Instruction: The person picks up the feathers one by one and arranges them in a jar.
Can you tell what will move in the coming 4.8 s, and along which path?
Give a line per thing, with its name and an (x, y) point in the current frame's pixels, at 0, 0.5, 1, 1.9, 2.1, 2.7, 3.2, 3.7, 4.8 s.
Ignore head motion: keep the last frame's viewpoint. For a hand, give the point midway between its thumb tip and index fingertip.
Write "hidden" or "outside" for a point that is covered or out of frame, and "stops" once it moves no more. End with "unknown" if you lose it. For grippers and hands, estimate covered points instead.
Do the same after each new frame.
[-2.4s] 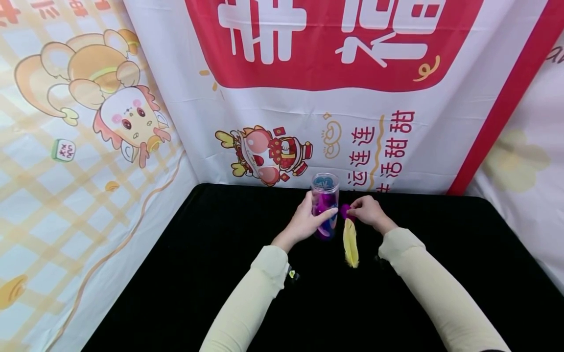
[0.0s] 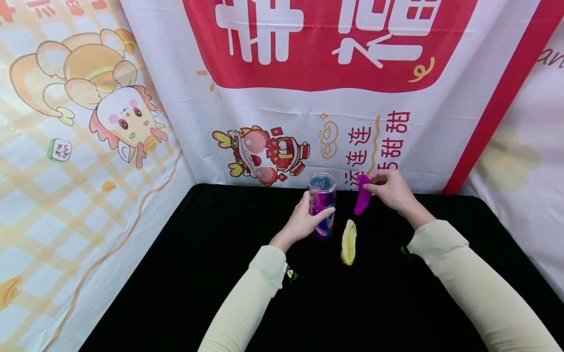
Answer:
purple feather: (363, 195) (361, 189) (356, 181) (348, 170) (346, 168) (340, 163) (331, 170) (326, 178) (324, 201)
right hand: (359, 185) (359, 178) (354, 171) (345, 158) (343, 157) (337, 153) (329, 159) (324, 165) (321, 179)

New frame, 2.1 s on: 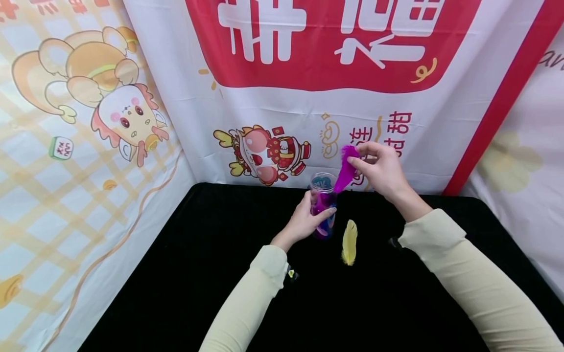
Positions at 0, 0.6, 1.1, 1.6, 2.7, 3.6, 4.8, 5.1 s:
purple feather: (347, 168) (342, 163) (333, 171) (328, 178) (325, 201) stops
right hand: (345, 157) (339, 153) (331, 159) (326, 165) (323, 179) (329, 177) (345, 193) (348, 200)

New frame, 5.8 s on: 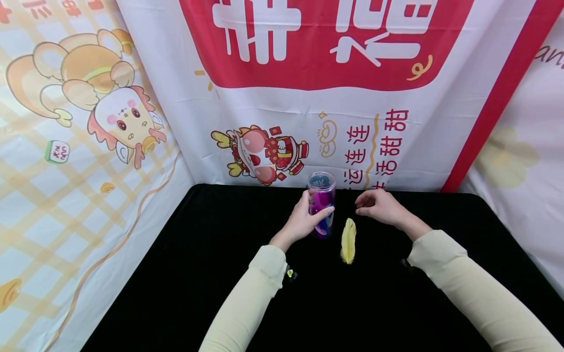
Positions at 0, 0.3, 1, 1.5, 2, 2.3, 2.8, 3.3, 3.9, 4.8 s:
right hand: (351, 209) (353, 210) (355, 219) (354, 226) (351, 230) (347, 231) (342, 231) (339, 232) (335, 231) (333, 232)

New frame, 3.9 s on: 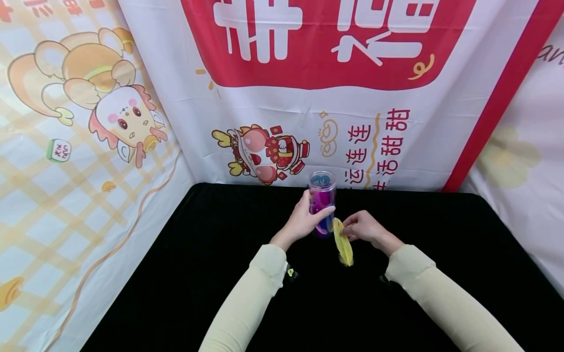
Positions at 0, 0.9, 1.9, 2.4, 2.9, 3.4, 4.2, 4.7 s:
yellow feather: (343, 242) (340, 242) (345, 234) (346, 232) (348, 223) (353, 215) (354, 193) (356, 187)
right hand: (336, 231) (334, 232) (338, 223) (340, 219) (343, 211) (347, 203) (351, 180) (353, 172)

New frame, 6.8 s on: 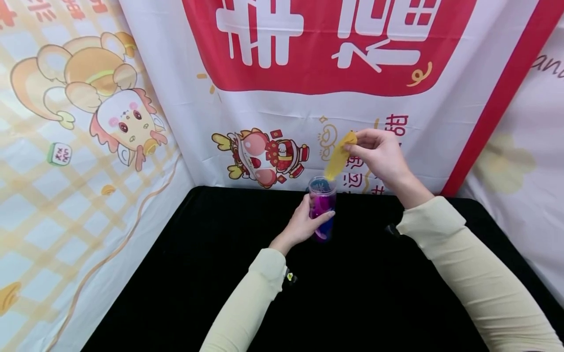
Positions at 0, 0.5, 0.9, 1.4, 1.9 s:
yellow feather: (339, 157) (332, 170) (331, 173) (330, 180) (330, 184)
right hand: (340, 144) (331, 158) (329, 161) (327, 166) (325, 171)

